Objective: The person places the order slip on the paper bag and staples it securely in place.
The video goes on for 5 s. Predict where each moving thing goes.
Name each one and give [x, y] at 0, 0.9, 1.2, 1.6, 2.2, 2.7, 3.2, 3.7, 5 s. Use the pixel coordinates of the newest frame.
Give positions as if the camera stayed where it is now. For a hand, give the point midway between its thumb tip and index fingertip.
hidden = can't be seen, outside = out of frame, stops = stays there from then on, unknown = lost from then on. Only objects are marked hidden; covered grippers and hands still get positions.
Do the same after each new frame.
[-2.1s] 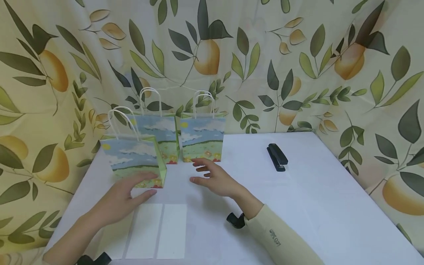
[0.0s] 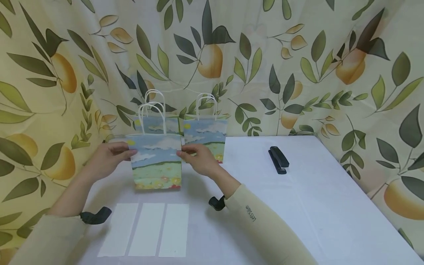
landscape-print paper gift bag: [156, 161] [200, 167] [205, 169] stops
white paper order slip: [174, 229] [174, 229] [174, 229] [174, 229] [174, 229] [174, 229] [173, 229] [186, 211] [200, 169]
left hand: [143, 154] [189, 158] [194, 160] [194, 161] [180, 192] [178, 211] [178, 209] [185, 194] [200, 151]
right hand: [185, 152] [227, 158] [231, 158] stops

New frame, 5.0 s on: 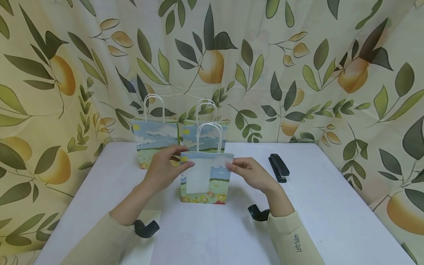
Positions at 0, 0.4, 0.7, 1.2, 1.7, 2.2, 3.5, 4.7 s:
white paper order slip: [199, 176] [204, 173] [203, 173] [204, 172] stops
left hand: [200, 157] [206, 156] [208, 156] [207, 156] [207, 155] [207, 155] [173, 183] [203, 157]
right hand: [232, 167] [232, 167] [232, 167] [226, 165] [222, 159] stops

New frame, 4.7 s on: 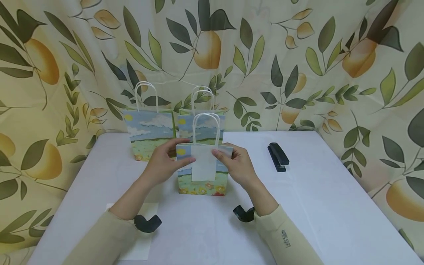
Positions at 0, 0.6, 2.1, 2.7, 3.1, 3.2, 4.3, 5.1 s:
black stapler: [278, 157] [278, 157] [278, 157] [277, 158] [276, 158] [276, 158] [270, 151] [262, 132]
left hand: [200, 150] [197, 159] stops
right hand: [219, 150] [220, 151] [275, 137] [289, 149] [290, 154] [290, 154] [280, 147] [266, 131]

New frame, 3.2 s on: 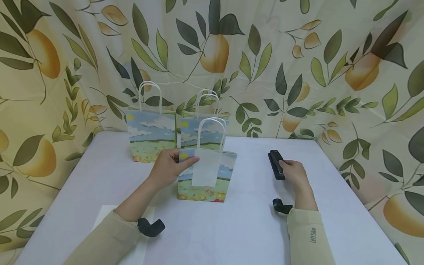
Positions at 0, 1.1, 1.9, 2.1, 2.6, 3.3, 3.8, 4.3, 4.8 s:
black stapler: [277, 165] [272, 158] [267, 139] [266, 137] [263, 140] [246, 151] [235, 154] [230, 153] [225, 150]
left hand: [196, 165] [197, 165] [197, 165] [197, 165] [198, 167] [203, 168] stops
right hand: [290, 162] [282, 154] [270, 138] [268, 137] [263, 144] [243, 154] [235, 157] [237, 149] [233, 147]

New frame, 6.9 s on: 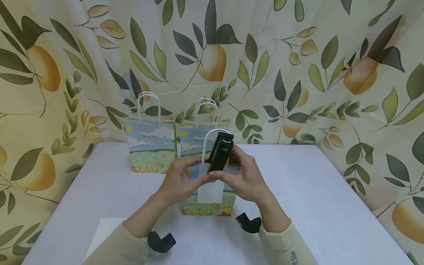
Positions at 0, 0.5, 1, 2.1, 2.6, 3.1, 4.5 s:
white paper order slip: [211, 185] [211, 184] [210, 183] [210, 182] [210, 181] [209, 180] [205, 179]
black stapler: [221, 153] [220, 153] [220, 152] [220, 152] [219, 151] [219, 151] [239, 145]
left hand: [220, 169] [221, 170] [220, 168] [218, 167] [218, 166] [217, 165] [211, 164]
right hand: [221, 161] [220, 161] [221, 160] [220, 160] [220, 160] [219, 160] [237, 148]

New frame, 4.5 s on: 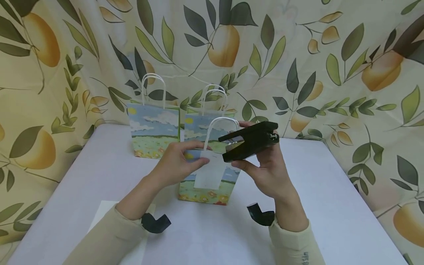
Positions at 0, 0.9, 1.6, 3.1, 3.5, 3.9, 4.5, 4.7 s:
black stapler: [250, 141] [275, 134] [282, 125] [276, 149] [274, 157] [277, 158] stops
right hand: [247, 144] [272, 139] [282, 128] [284, 146] [285, 152] [288, 155] [292, 155] [294, 155]

